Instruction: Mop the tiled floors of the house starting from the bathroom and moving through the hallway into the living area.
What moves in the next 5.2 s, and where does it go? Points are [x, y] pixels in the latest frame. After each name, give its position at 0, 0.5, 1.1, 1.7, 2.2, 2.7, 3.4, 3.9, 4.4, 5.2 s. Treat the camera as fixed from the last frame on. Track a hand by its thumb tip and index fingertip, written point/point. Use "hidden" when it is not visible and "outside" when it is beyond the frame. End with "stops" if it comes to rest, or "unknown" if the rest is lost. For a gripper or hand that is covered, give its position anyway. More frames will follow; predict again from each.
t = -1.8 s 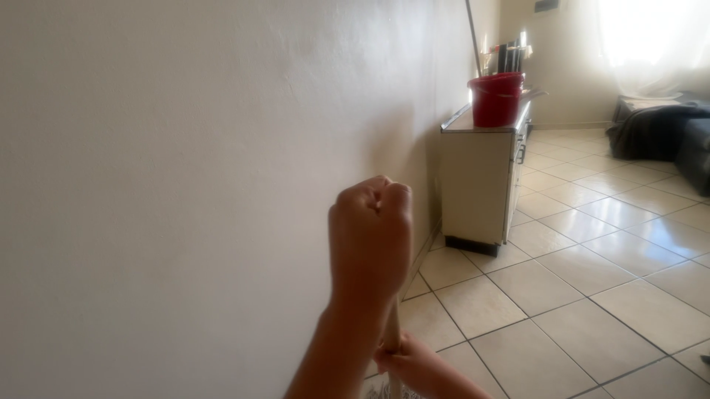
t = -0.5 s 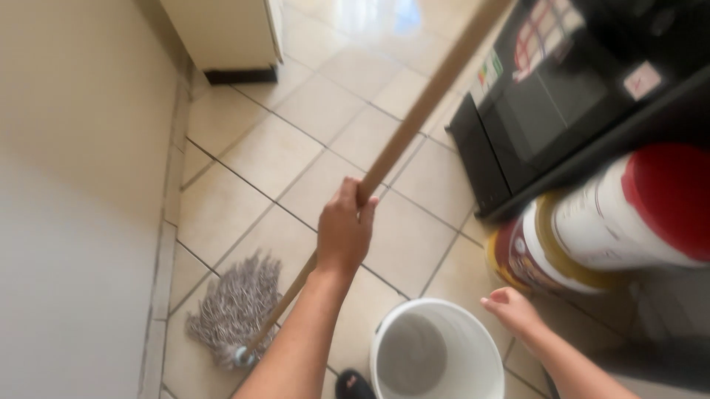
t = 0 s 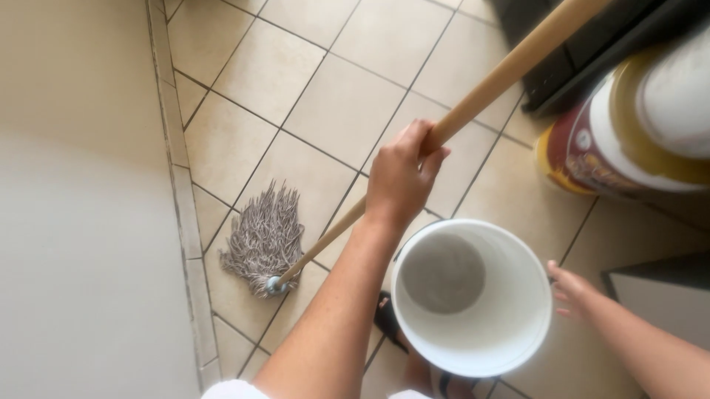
string mop with wooden handle: [430, 142] [373, 127] outside outside outside outside outside hidden outside outside
white bucket with dark handle: [468, 296] [452, 292] [447, 269] [344, 166] [294, 105] [291, 117] stops
left hand: [445, 146]/[436, 135] [385, 133]/[382, 133] [2, 16]/outside outside outside outside unknown
right hand: [548, 264]/[547, 273] [523, 287]/[515, 300] [469, 252]/[477, 255] [369, 116]/[371, 126] [310, 69]/[316, 72] [291, 109]/[301, 111] outside unknown

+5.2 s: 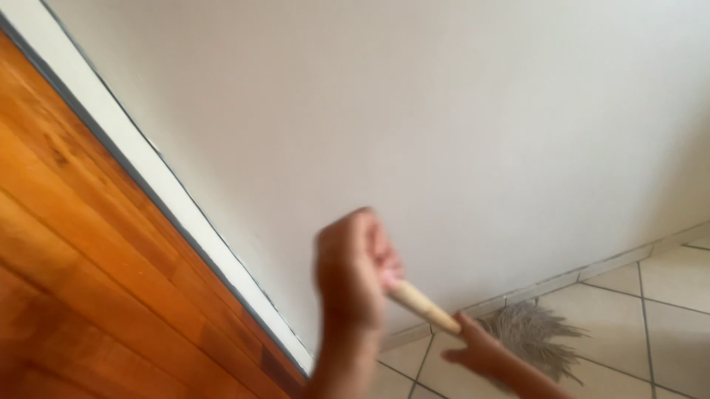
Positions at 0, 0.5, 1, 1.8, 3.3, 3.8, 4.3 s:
string mop with wooden handle: [449, 324] outside outside [384, 352] [407, 396] outside outside
left hand: [365, 227]/[373, 259] [376, 332]/[394, 359] [467, 269]/[476, 309] [330, 287]/[318, 327] [303, 371]/outside outside outside

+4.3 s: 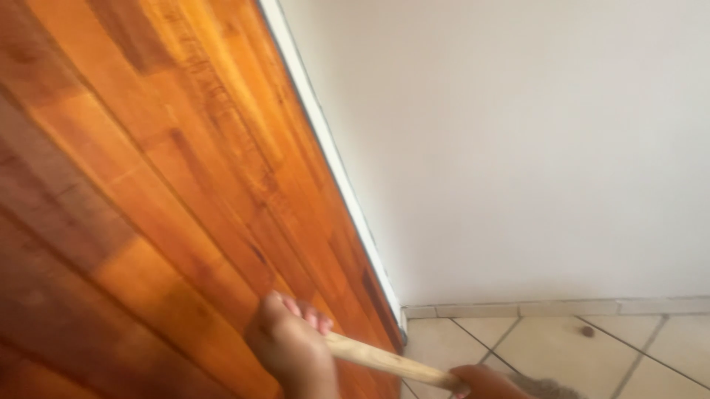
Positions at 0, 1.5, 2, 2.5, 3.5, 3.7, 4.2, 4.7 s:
string mop with wooden handle: [442, 379] [571, 264] [571, 327] outside [522, 288] [466, 342] [397, 340] outside
left hand: [282, 299]/[292, 314] [528, 196]/[520, 214] [450, 208]/[456, 215] outside [557, 188]/[548, 211] [486, 215]/[481, 246] [284, 219]/[292, 237] [473, 293]/[478, 305]
right hand: [469, 394]/[465, 383] [536, 302]/[549, 289] [573, 366]/[572, 352] outside [497, 294]/[494, 298] [440, 311]/[440, 318] [388, 358]/[396, 354] outside

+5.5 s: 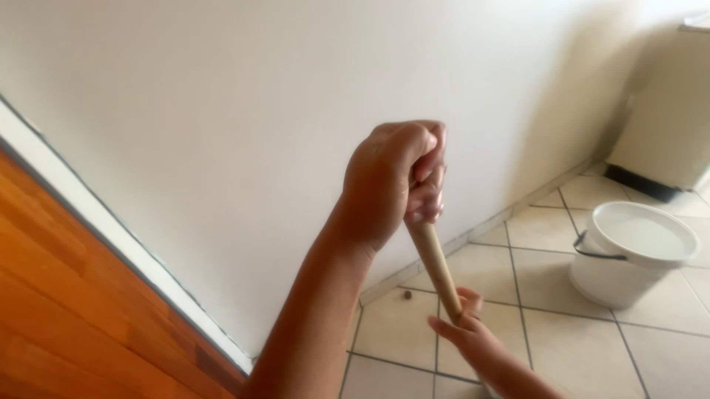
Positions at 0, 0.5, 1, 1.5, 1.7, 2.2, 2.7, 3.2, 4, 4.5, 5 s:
string mop with wooden handle: [453, 307] [327, 299] [432, 320] [697, 301] outside outside [506, 261] [442, 312] outside [605, 344] [415, 310]
left hand: [425, 151]/[411, 176] [272, 140]/[282, 169] [299, 226]/[316, 220] [658, 255]/[681, 260] outside [689, 214]/[700, 229] [501, 141]/[494, 166] [331, 192]/[342, 203] [644, 269]/[651, 302] outside [384, 211]/[393, 239]
right hand: [430, 318]/[448, 298] [315, 327]/[328, 298] [414, 348]/[415, 340] [689, 304]/[683, 307] outside [671, 357]/[693, 339] [468, 288]/[492, 268] [423, 333]/[431, 330] outside [511, 344]/[546, 324] [395, 329]/[399, 303]

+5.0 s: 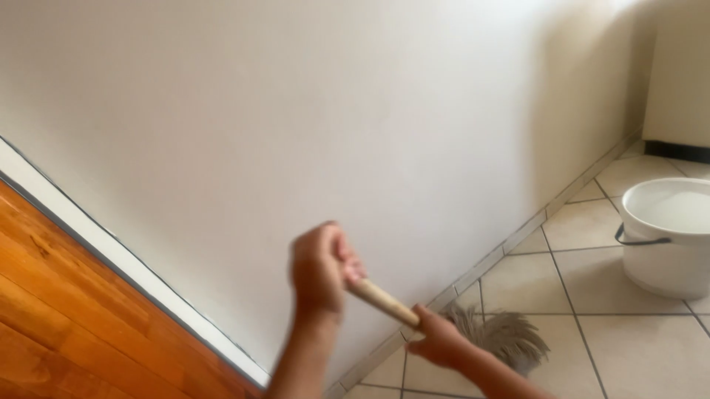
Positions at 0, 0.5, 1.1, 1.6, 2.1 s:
string mop with wooden handle: [408, 318] [475, 377] [525, 339] [411, 259] [335, 255]
left hand: [337, 235]/[344, 255] [331, 278]/[337, 289] [424, 219]/[420, 233] [363, 196]/[354, 209] [291, 167]/[284, 186]
right hand: [413, 345]/[415, 319] [486, 395]/[482, 384] [532, 379]/[565, 365] [428, 267]/[445, 268] [347, 266]/[356, 273]

